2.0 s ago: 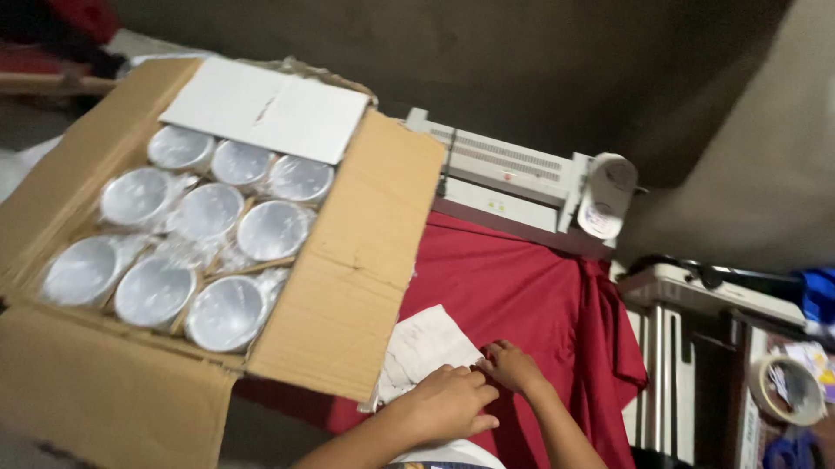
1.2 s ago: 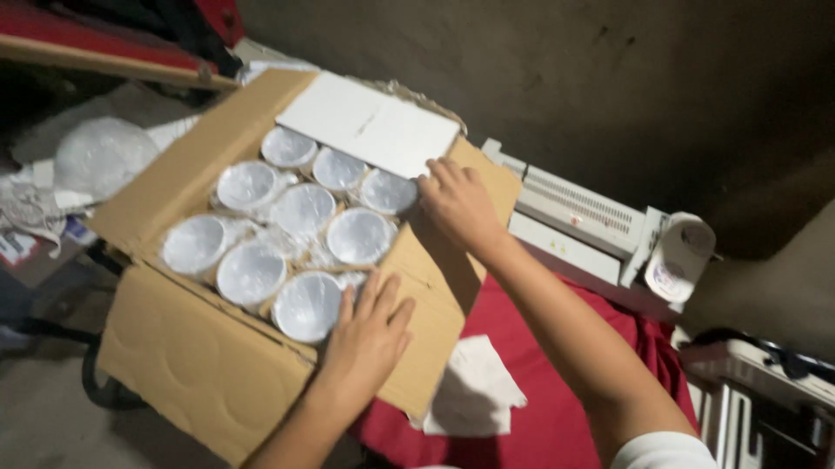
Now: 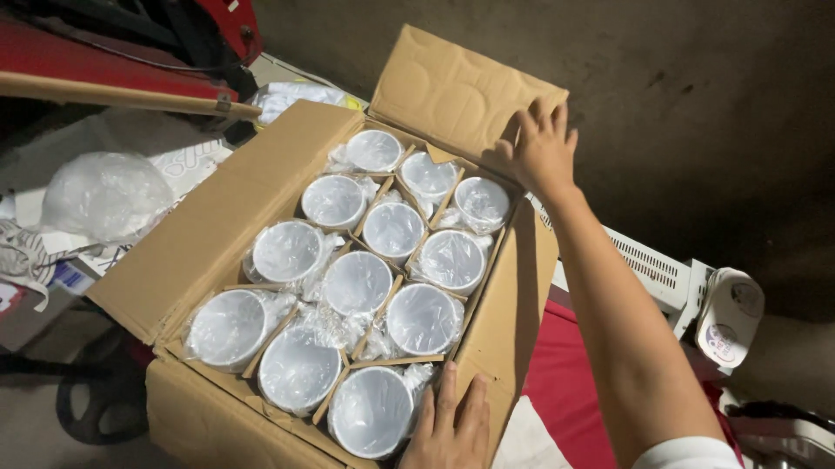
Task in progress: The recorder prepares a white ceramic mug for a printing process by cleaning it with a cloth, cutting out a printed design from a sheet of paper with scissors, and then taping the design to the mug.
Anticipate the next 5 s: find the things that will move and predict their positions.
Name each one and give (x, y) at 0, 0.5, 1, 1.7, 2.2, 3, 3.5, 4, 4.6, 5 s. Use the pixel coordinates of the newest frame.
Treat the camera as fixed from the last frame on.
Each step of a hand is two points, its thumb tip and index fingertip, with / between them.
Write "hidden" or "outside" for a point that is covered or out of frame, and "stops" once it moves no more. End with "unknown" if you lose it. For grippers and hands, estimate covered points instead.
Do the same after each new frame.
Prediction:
cardboard box of mugs: (359, 280) (358, 283) (361, 283) (341, 295) stops
white ceramic mug: (372, 412) (372, 412) (372, 412) (372, 412) (383, 400) (387, 407) (397, 345) (384, 343) (403, 373) (375, 343)
clear plastic mug wrapper: (382, 404) (382, 404) (382, 404) (382, 404) (388, 399) (397, 411) (412, 358) (412, 350) (407, 353) (389, 313)
left hand: (479, 418)/(473, 399) (486, 423)/(478, 394) (488, 435)/(483, 396) (375, 446)/(378, 439) (404, 435)/(402, 436) outside/(398, 451) (402, 412)/(326, 312) (387, 387)/(365, 296) (366, 412)/(378, 314) (374, 391)/(350, 292)
right hand: (503, 144)/(522, 112) (486, 163)/(494, 169) (491, 169)/(502, 154) (431, 375)/(430, 361) (441, 408)/(410, 397) (436, 422)/(417, 406) (453, 318)/(445, 309) (429, 300)/(421, 286) (358, 278)/(359, 278) (452, 284)/(451, 297)

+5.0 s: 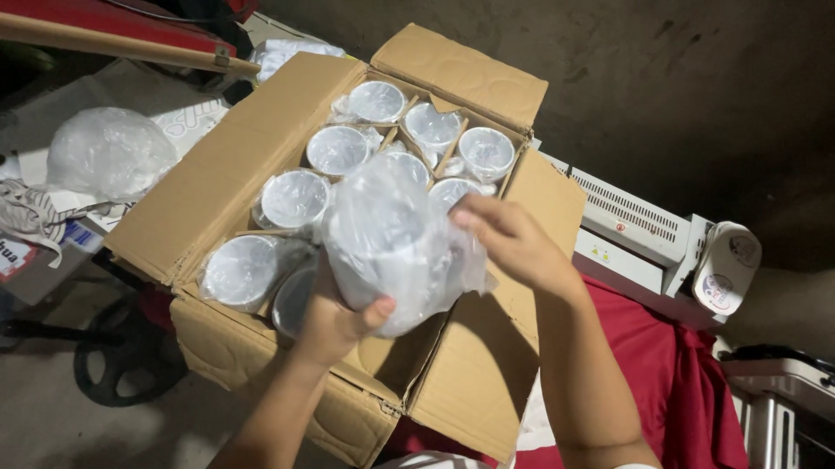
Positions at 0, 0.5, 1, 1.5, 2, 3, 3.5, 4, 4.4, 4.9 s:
white ceramic mug: (385, 267) (413, 256) (437, 241) (468, 233) (502, 209) (502, 223) (518, 225) (560, 250) (642, 272) (608, 273)
clear plastic mug wrapper: (398, 241) (420, 254) (384, 268) (439, 285) (419, 305) (412, 318) (389, 316) (385, 331) stops
white cleaning cloth: (534, 419) (534, 419) (534, 419) (534, 419) (534, 419) (534, 419) (534, 419) (534, 419) (534, 419) (509, 395)
left hand: (385, 304)/(360, 223) (373, 295)/(345, 252) (306, 257)/(307, 260) (408, 297)/(395, 287) (405, 332)/(405, 319) (408, 350)/(394, 345) (396, 323)/(379, 335) (531, 348)/(527, 281) (626, 326)/(620, 225) (574, 277)/(578, 278)
right hand: (457, 214)/(456, 229) (451, 239)/(444, 245) (489, 229)/(470, 232) (534, 228)/(505, 233) (556, 227)/(530, 234) (557, 238)/(531, 235) (568, 243)/(544, 234) (618, 253)/(581, 251) (693, 278)/(658, 295) (503, 406)/(495, 394)

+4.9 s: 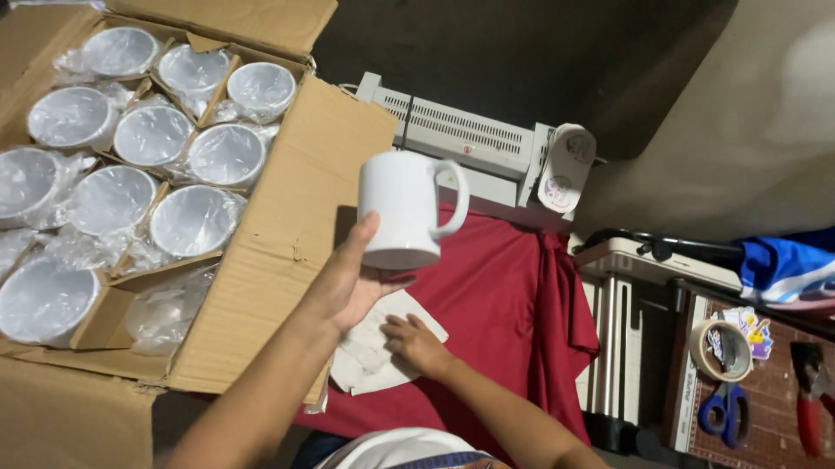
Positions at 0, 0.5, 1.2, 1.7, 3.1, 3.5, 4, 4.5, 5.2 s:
white ceramic mug: (402, 208) (384, 235) (424, 282) (417, 260) (433, 279) (432, 278) (446, 253) (438, 265) (450, 258)
white cleaning cloth: (382, 347) (497, 257) (448, 270) (512, 240) (440, 326) (447, 349) (425, 328) (419, 327) (430, 338)
left hand: (368, 220)/(396, 220) (392, 255)/(368, 217) (431, 328)/(423, 247) (392, 261)/(383, 227) (402, 250)/(418, 220) (402, 252)/(431, 226) (429, 247)/(411, 214) (416, 244)/(416, 213) (407, 230)/(428, 230)
right hand: (394, 356)/(385, 347) (554, 248)/(516, 236) (453, 312)/(454, 277) (506, 255)/(492, 241) (415, 354)/(423, 310) (428, 314)/(429, 281) (432, 298)/(428, 261) (417, 321)/(420, 275) (463, 295)/(442, 262)

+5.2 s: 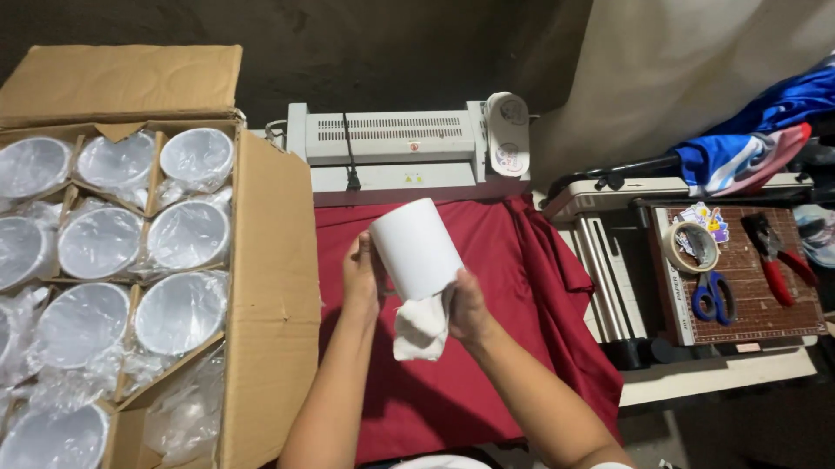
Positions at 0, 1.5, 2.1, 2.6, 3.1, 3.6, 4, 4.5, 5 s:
white ceramic mug: (416, 249) (406, 251) (399, 254) (402, 255) (404, 251) (398, 262) (402, 260) (411, 265) (425, 250)
white cleaning cloth: (421, 327) (459, 277) (461, 275) (455, 281) (410, 323) (423, 347) (457, 289) (456, 299) (487, 269)
left hand: (367, 237)/(387, 230) (318, 246)/(365, 218) (350, 256)/(368, 241) (363, 255)/(385, 245) (346, 256)/(388, 242) (345, 265)/(375, 248) (384, 257)/(386, 233) (392, 262)/(399, 238) (360, 248)/(394, 227)
right hand: (439, 278)/(410, 255) (395, 303)/(385, 280) (394, 307)/(388, 288) (395, 307)/(387, 279) (409, 302)/(396, 277) (423, 299)/(398, 273) (389, 320)/(381, 285) (395, 323)/(390, 292) (417, 308)/(414, 286)

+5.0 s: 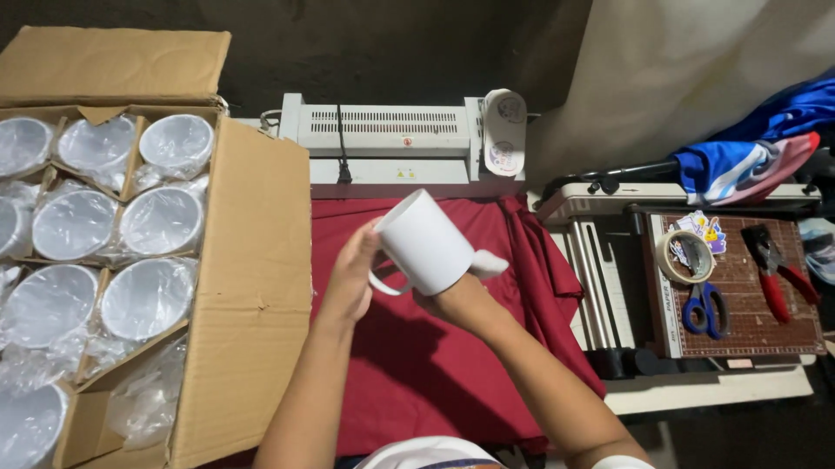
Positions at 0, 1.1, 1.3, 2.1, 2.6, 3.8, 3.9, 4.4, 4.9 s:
white ceramic mug: (424, 242) (428, 250) (424, 254) (432, 251) (421, 267) (418, 281) (419, 275) (398, 249) (390, 251)
white cleaning cloth: (487, 264) (423, 329) (410, 327) (440, 331) (418, 345) (462, 297) (458, 290) (480, 221) (416, 221)
left hand: (357, 237)/(394, 218) (385, 251)/(418, 239) (400, 253)/(413, 233) (391, 254)/(424, 238) (382, 251)/(402, 232) (382, 243)/(415, 242) (384, 243)/(419, 245) (356, 241)/(390, 233) (374, 245)/(391, 236)
right hand: (414, 300)/(413, 279) (421, 310)/(413, 279) (423, 307)/(410, 281) (448, 270)/(432, 253) (417, 308)/(406, 278) (441, 226)/(434, 247) (435, 220)/(434, 244) (508, 204)/(497, 197) (415, 231)/(426, 203)

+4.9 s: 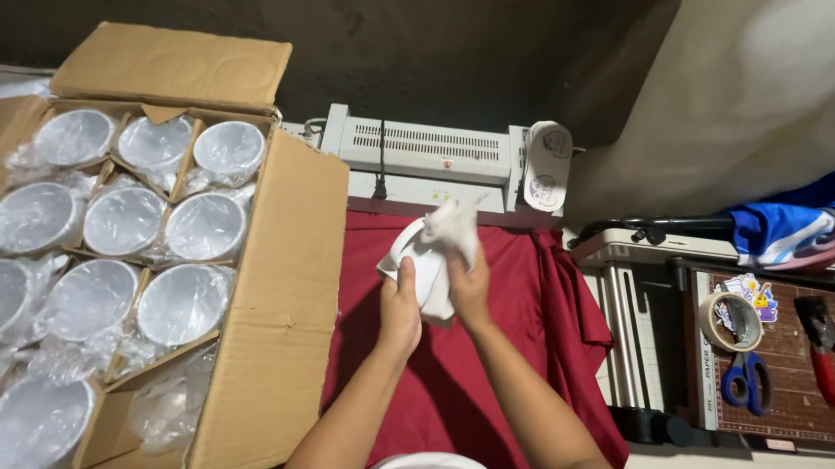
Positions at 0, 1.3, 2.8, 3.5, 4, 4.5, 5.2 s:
white ceramic mug: (417, 267) (411, 277) (423, 273) (415, 283) (450, 291) (457, 302) (463, 334)
white cleaning cloth: (447, 241) (454, 268) (469, 277) (491, 293) (450, 355) (482, 345) (494, 310)
left hand: (403, 260)/(419, 252) (433, 271)/(439, 274) (394, 263)/(411, 261) (374, 256)/(420, 250) (431, 265)/(437, 240) (440, 267)/(453, 259) (453, 317)/(467, 305)
right hand: (446, 251)/(459, 224) (443, 242)/(440, 232) (481, 246)/(465, 252) (487, 318)/(483, 285) (446, 327)/(436, 295) (450, 359)/(442, 312) (493, 282)/(482, 292)

